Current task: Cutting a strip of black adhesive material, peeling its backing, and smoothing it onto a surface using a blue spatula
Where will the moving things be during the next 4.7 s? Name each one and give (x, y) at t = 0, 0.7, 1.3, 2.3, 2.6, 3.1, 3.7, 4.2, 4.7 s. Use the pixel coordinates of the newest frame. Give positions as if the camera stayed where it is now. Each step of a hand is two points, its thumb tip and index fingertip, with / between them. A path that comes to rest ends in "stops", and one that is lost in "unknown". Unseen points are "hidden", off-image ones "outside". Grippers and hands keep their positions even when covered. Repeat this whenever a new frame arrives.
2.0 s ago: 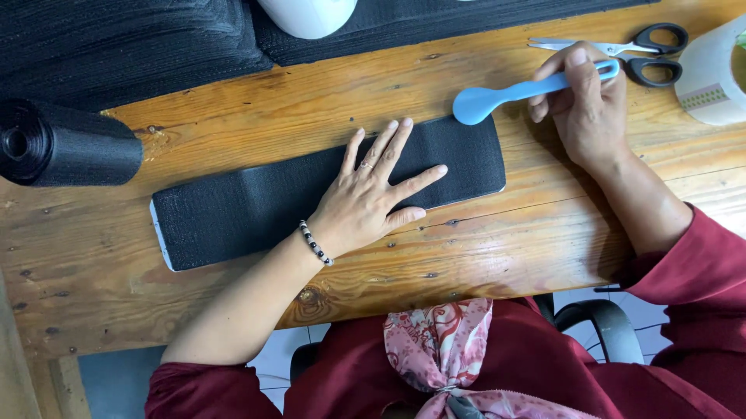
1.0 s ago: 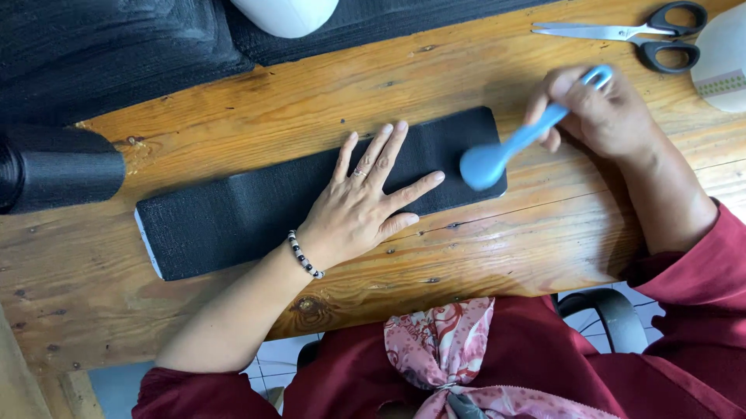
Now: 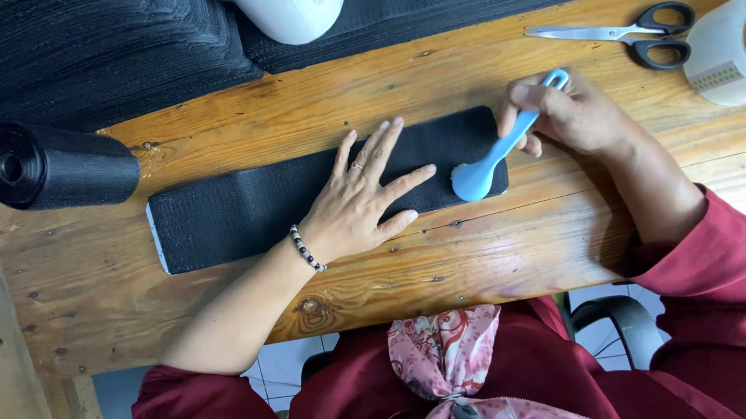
blue long-handled brush (spatula): (508, 140) (507, 110) (507, 82) (513, 140) (509, 98) (511, 89) (512, 112) (535, 75) (539, 72)
right hand: (515, 93)/(503, 128) (530, 66)/(504, 99) (541, 41)/(511, 72) (531, 89)/(514, 126) (546, 52)/(518, 86) (545, 50)/(516, 82) (537, 62)/(511, 99) (572, 22)/(543, 64) (576, 13)/(548, 61)

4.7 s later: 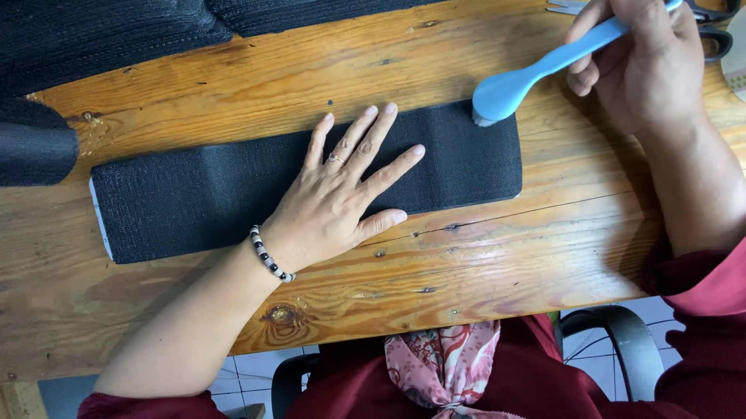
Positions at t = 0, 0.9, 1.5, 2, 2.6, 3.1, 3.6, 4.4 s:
blue long-handled brush (spatula): (562, 57) (545, 139) (541, 102) (525, 95) (543, 90) (557, 125) (564, 52) (547, 131)
right hand: outside/(573, 45) (546, 84)/(534, 135) (579, 36)/(541, 86) (577, 43)/(548, 72) (588, 35)/(556, 74) (579, 58)/(554, 105) outside/(584, 34) (562, 69)/(540, 118)

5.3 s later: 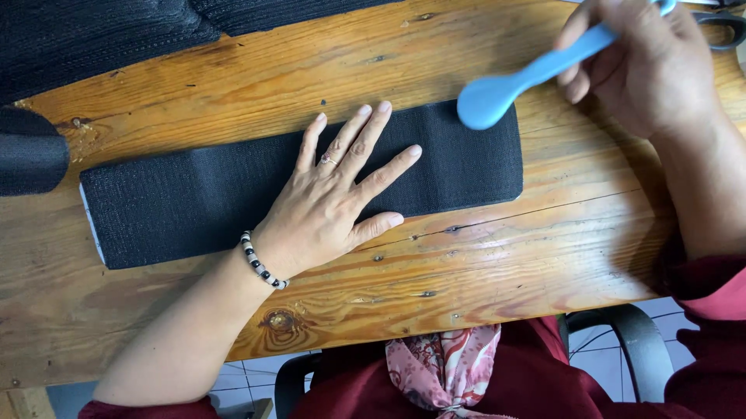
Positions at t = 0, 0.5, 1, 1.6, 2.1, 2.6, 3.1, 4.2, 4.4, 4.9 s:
blue long-handled brush (spatula): (554, 63) (569, 80) (564, 107) (564, 92) (563, 89) (567, 104) (564, 136) (570, 129) (584, 45) (565, 117)
right hand: outside/(565, 46) (614, 15)/(570, 65) (604, 43)/(564, 89) (604, 26)/(563, 74) (609, 29)/(564, 75) (595, 47)/(563, 91) (576, 75)/(557, 122) (578, 61)/(565, 112) outside/(594, 25) (584, 42)/(560, 98)

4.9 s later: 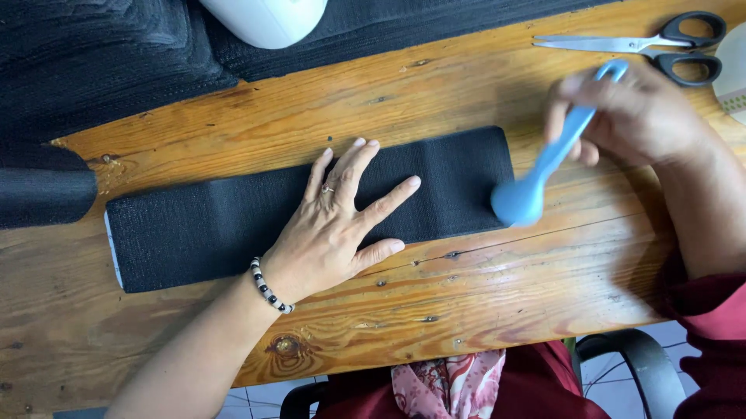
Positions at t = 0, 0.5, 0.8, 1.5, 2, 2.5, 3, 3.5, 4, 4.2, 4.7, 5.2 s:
blue long-handled brush (spatula): (556, 151) (537, 175) (539, 79) (520, 148) (506, 131) (510, 89) (533, 95) (531, 106) (533, 121) (526, 104) (533, 90) (513, 144)
right hand: (568, 85)/(551, 133) (544, 119)/(530, 162) (591, 33)/(547, 71) (543, 88)/(520, 133) (542, 82)/(521, 118) (559, 57)/(521, 83) (578, 46)/(542, 84) (579, 53)/(542, 93) (577, 58)/(538, 103) (594, 37)/(531, 92) (596, 43)/(554, 75) (554, 98)/(523, 124)

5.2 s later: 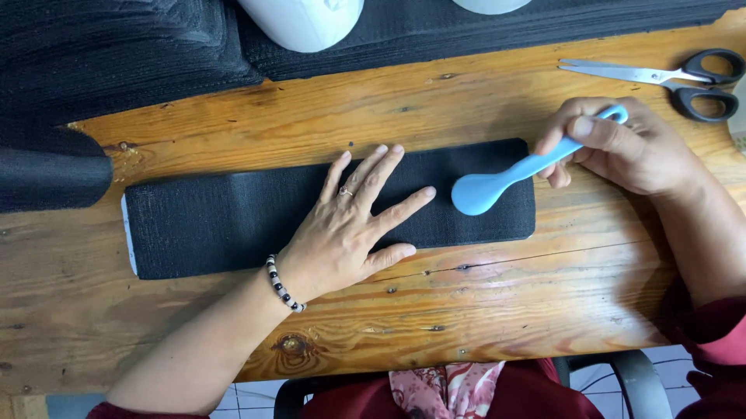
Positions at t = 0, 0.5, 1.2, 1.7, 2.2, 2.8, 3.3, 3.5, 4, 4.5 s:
blue long-handled brush (spatula): (530, 164) (527, 193) (573, 117) (550, 145) (540, 132) (544, 146) (541, 143) (544, 154) (541, 151) (549, 130)
left hand: (415, 248)/(433, 192) (416, 248)/(433, 192) (416, 249)/(435, 196) (415, 250)/(434, 196) (413, 241)/(420, 174) (394, 222)/(401, 156) (392, 223)/(400, 157) stops
right hand: (576, 124)/(542, 145) (566, 149)/(538, 180) (643, 86)/(598, 112) (617, 112)/(572, 131) (604, 94)/(558, 119) (599, 99)/(561, 132) (603, 99)/(560, 129) (601, 110)/(560, 142) (600, 109)/(557, 142) (613, 85)/(565, 121)

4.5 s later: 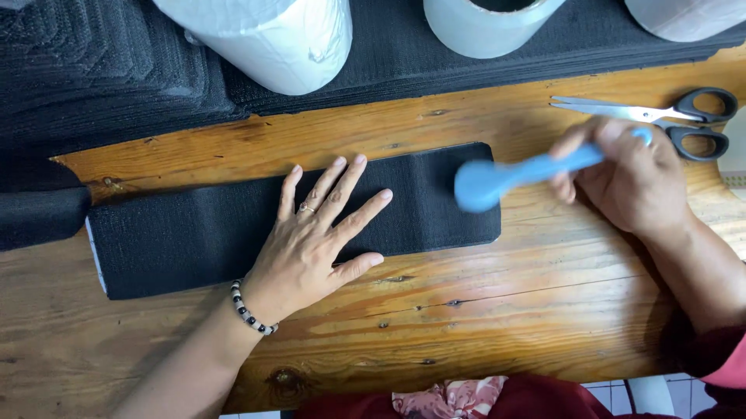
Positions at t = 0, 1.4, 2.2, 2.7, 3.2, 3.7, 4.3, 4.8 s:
blue long-handled brush (spatula): (541, 168) (560, 198) (556, 170) (558, 201) (562, 200) (569, 153) (563, 151) (565, 126)
right hand: (606, 129)/(558, 159) (594, 140)/(560, 180) (611, 122)/(564, 155) (596, 143)/(559, 183) (601, 140)/(563, 181) (633, 101)/(584, 138) (627, 104)/(577, 140) (639, 99)/(583, 114)

